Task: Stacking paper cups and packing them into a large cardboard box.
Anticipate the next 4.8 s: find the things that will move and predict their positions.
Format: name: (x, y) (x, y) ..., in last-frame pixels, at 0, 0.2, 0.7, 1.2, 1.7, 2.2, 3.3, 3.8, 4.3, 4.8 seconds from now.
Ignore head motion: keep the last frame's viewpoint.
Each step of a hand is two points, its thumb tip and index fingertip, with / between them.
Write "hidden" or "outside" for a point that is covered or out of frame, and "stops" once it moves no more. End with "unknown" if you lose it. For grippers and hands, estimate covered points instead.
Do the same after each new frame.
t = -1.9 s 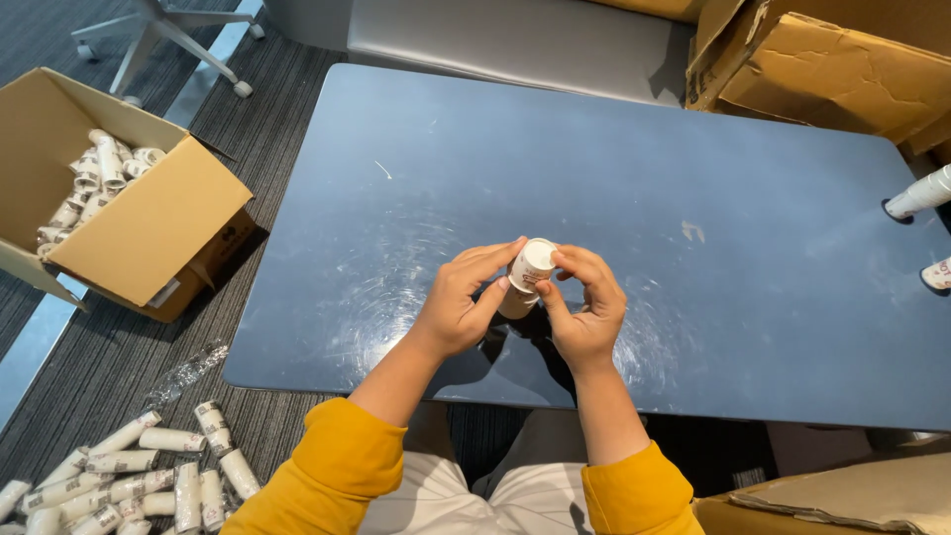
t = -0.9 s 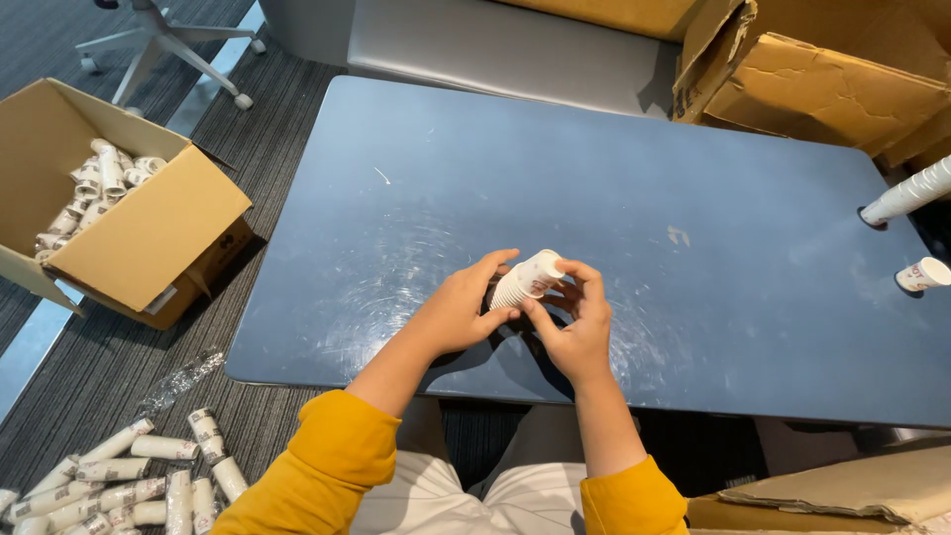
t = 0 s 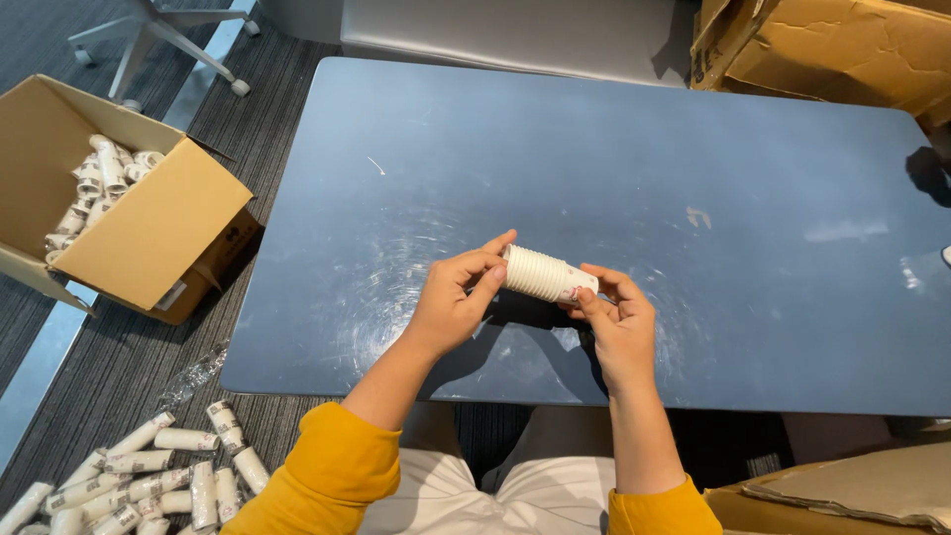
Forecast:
left hand: (503, 271)/(512, 269) (505, 273)/(507, 269) (510, 278)/(509, 275) (514, 280)/(507, 278) (516, 280)/(501, 279) (521, 281)/(497, 279) (528, 283)/(495, 278) (532, 285)/(492, 280) (537, 286)/(492, 279) (543, 289)/(495, 272)
right hand: (582, 286)/(585, 266) (585, 287)/(588, 267) (581, 288)/(584, 268) (579, 291)/(583, 269) (575, 293)/(579, 271) (573, 292)/(577, 272) (567, 293)/(574, 273) stops

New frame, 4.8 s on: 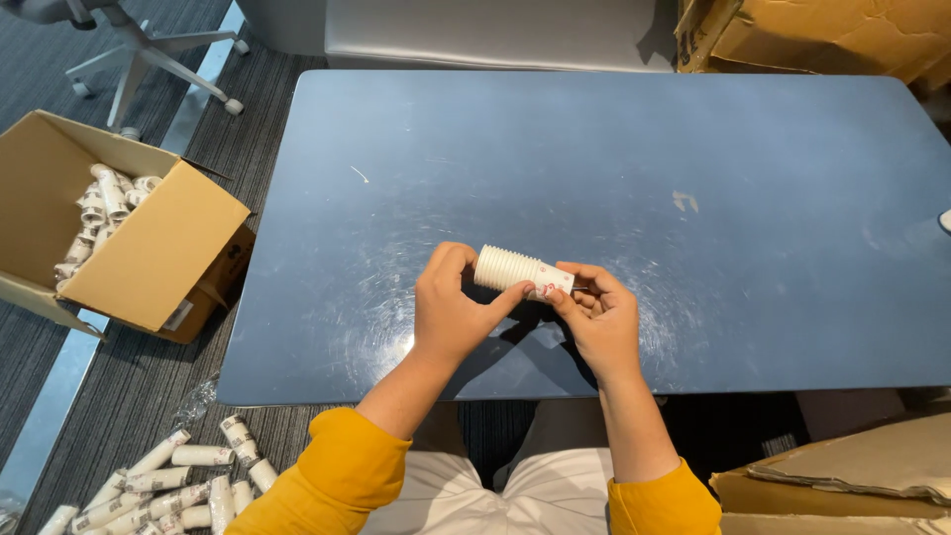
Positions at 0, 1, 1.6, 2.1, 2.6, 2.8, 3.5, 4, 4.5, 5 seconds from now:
stack of nested white paper cups: (523, 273) (497, 284) stops
bunch of loose white paper cups: hidden hidden hidden hidden hidden outside outside outside outside (715, 239)
left hand: (526, 283)/(478, 270) (477, 348)/(459, 329) outside outside/(941, 464) outside outside/(945, 487) outside outside outside (734, 230)/(720, 187)
right hand: (550, 290)/(559, 266) (724, 486)/(773, 412) outside outside outside outside outside outside outside (697, 273)/(741, 203)

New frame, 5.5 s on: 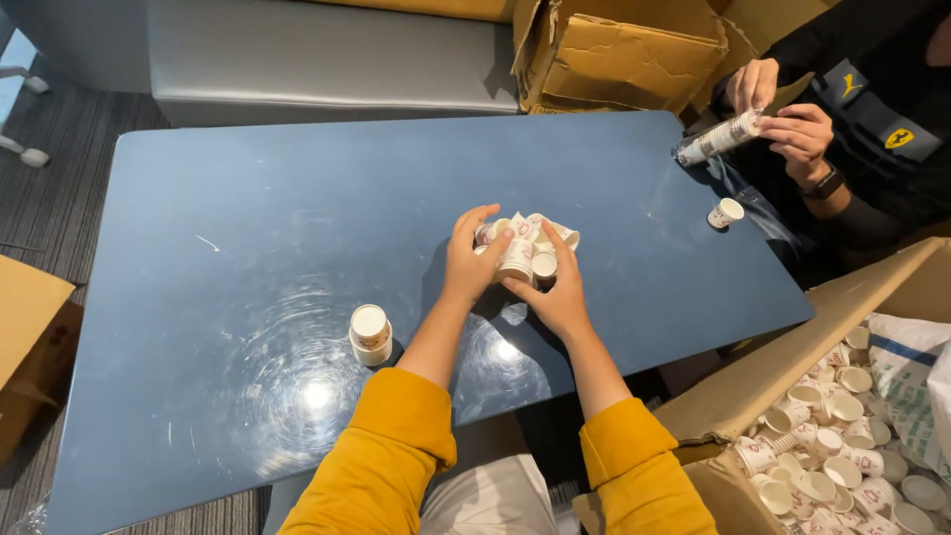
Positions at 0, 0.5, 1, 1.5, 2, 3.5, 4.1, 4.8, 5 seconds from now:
bunch of loose white paper cups: hidden hidden hidden hidden hidden (835, 490) (819, 458) (944, 460) outside
left hand: (510, 235)/(500, 210) (516, 242)/(497, 217) (512, 209)/(493, 187) (515, 199)/(518, 191) (527, 197)/(499, 212) (857, 432)/(807, 419) (844, 442)/(800, 438) outside/(920, 463) outside
right hand: (505, 283)/(544, 224) (553, 265)/(581, 233) (589, 256)/(589, 237) (583, 260)/(582, 246) (585, 255)/(583, 245) (927, 515)/(911, 533) (865, 460)/(861, 459) (947, 457)/outside outside

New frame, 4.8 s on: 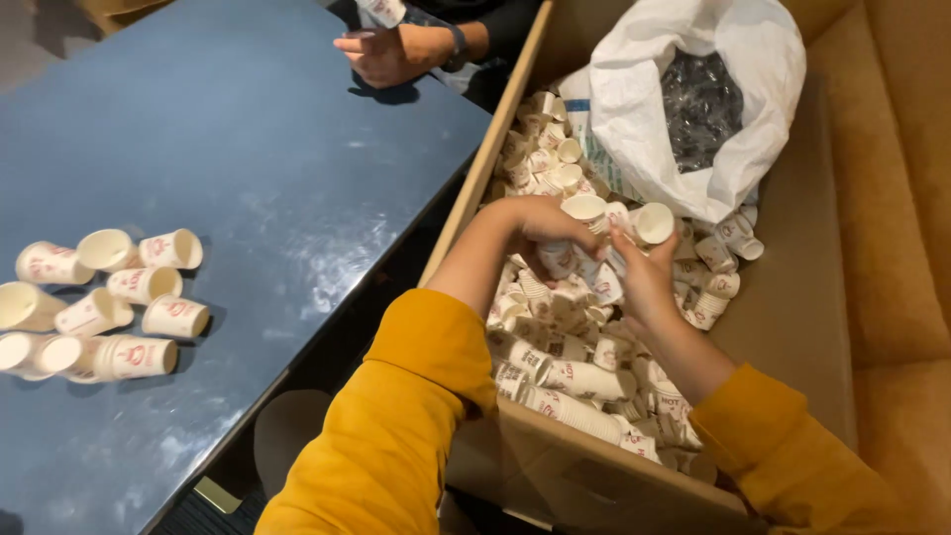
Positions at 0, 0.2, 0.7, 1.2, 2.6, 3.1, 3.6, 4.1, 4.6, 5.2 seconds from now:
bunch of loose white paper cups: (606, 242) (596, 237) (37, 271) outside outside outside outside stops
left hand: (597, 257)/(590, 259) (579, 278)/(585, 248) (69, 374)/(82, 279) outside outside outside outside outside outside outside
right hand: (616, 232)/(651, 212) (613, 222)/(669, 184) (101, 219)/(141, 127) outside outside outside outside outside outside outside

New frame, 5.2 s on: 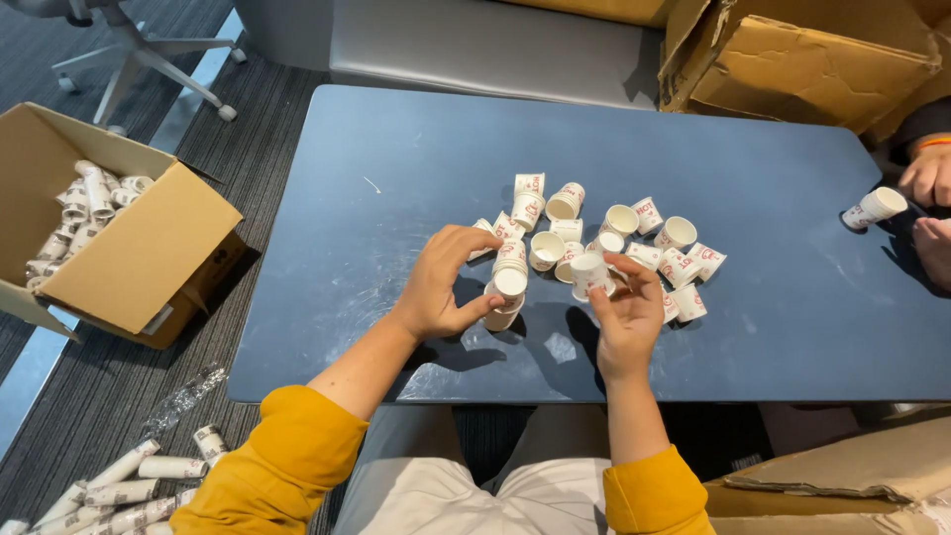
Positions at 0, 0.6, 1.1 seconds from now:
white paper cup with red print: (590, 273) (527, 241) (518, 257)
left hand: (505, 299)/(496, 243) (507, 292)/(505, 249) (490, 272)/(497, 247)
right hand: (596, 288)/(617, 263) (534, 265)/(558, 233) (521, 283)/(547, 239)

